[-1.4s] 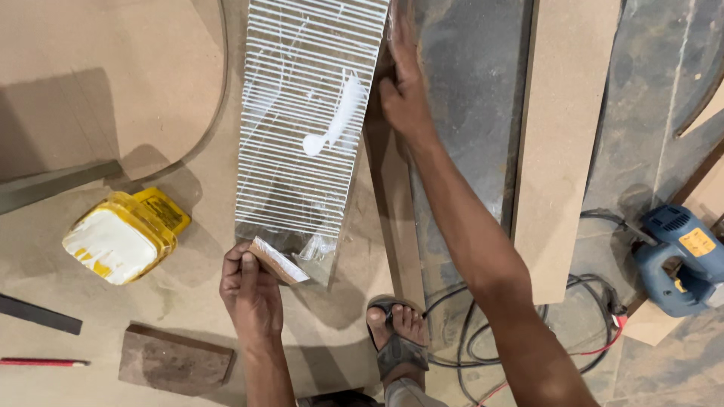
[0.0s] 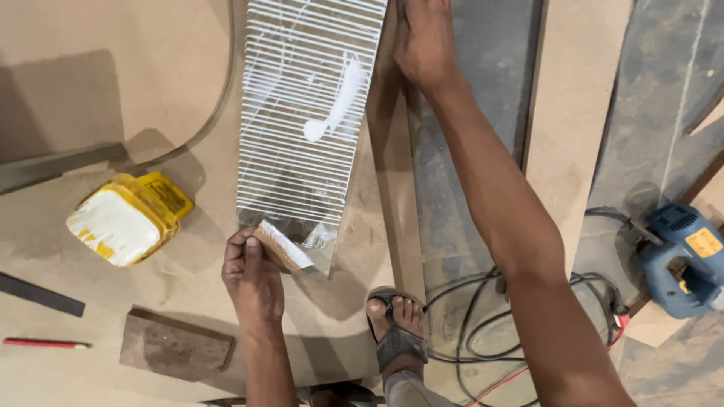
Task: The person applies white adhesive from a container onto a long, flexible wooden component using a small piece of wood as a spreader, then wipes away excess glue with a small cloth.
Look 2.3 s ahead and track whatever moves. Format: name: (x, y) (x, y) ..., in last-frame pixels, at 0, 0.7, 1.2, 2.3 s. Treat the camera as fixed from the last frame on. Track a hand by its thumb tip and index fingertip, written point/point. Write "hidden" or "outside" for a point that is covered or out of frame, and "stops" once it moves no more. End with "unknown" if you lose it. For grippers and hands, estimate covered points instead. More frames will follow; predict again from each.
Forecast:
small wooden glue spreader: (282, 246) (284, 241) (283, 221) (285, 249)
left hand: (252, 240)/(250, 230) (251, 235)/(251, 225) (249, 232)/(246, 220) (258, 247)/(264, 238)

